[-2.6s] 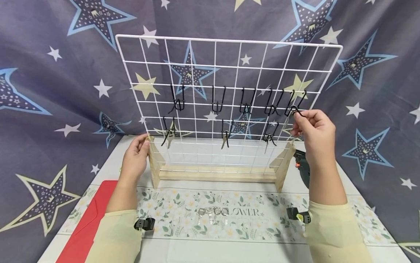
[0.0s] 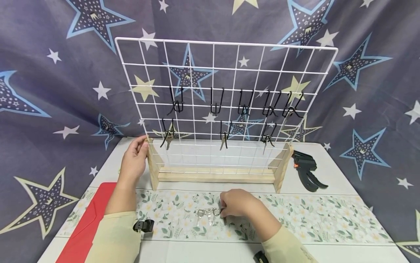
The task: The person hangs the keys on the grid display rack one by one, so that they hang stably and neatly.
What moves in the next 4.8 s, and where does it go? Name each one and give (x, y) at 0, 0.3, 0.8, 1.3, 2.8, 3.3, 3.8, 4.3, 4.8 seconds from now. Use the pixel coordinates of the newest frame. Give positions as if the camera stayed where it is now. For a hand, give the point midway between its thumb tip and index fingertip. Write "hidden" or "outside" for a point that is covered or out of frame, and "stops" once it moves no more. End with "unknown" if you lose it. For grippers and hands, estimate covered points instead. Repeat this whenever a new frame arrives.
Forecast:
silver key on a ring: (224, 218) (224, 216) (224, 214) (227, 212) (233, 187) (244, 173) (261, 156) (270, 142) (273, 131)
right hand: (219, 212) (218, 213) (219, 211) (222, 206) (230, 179) (245, 167) (264, 149) (273, 135) (276, 125)

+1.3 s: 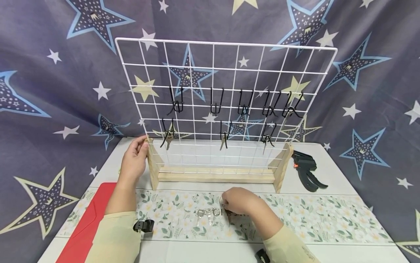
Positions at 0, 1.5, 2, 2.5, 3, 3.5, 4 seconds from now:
silver key on a ring: (226, 212) (233, 187) (244, 173) (260, 156) (269, 142) (273, 131) (272, 128)
right hand: (222, 206) (230, 179) (245, 167) (264, 149) (273, 134) (276, 125) (274, 122)

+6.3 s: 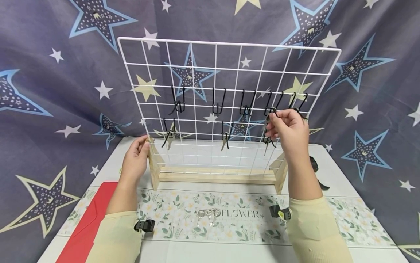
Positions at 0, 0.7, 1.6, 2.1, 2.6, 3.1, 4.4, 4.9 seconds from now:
right hand: (267, 116) (268, 123) (249, 154) (228, 177) (217, 192) (213, 203) (212, 212) (215, 210)

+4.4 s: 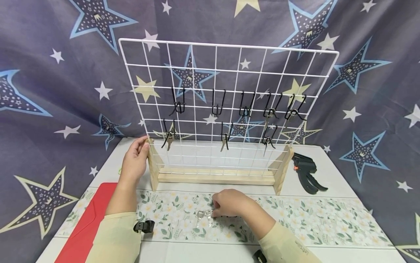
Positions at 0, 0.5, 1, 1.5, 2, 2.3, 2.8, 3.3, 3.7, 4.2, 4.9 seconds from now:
silver key on a ring: (215, 218) (215, 216) (214, 212) (216, 206) (220, 197) (224, 190) (233, 177) (246, 157) (250, 146) (254, 136) (251, 127)
right hand: (211, 213) (214, 210) (217, 204) (218, 198) (217, 190) (221, 185) (231, 173) (245, 150) (249, 140) (252, 130) (251, 120)

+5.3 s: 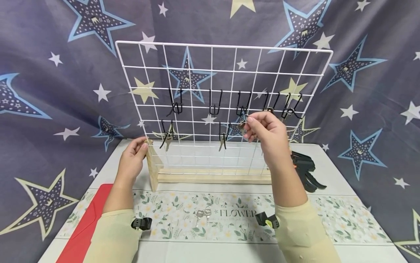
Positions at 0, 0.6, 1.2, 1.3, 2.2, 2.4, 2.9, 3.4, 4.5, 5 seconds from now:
silver key on a ring: (242, 126) (242, 125) (241, 121) (241, 120) stops
right hand: (244, 120) (243, 119) (241, 118) (241, 117) (241, 112) (240, 111) (240, 113) (239, 120) (215, 170) (204, 192)

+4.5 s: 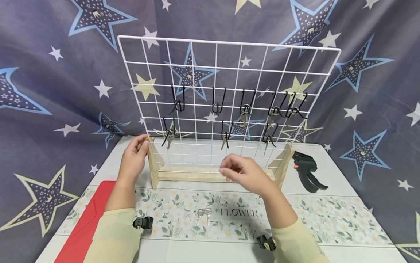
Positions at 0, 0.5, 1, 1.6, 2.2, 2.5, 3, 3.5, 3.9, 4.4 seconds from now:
silver key on a ring: (208, 216) (208, 216) (208, 216) (208, 217) (208, 217) (209, 217) (209, 214) (209, 205) (204, 197) (201, 193)
right hand: (217, 170) (206, 191) (203, 203) (203, 208) (204, 210) (206, 209) (206, 204) (203, 197) (199, 189) (198, 187)

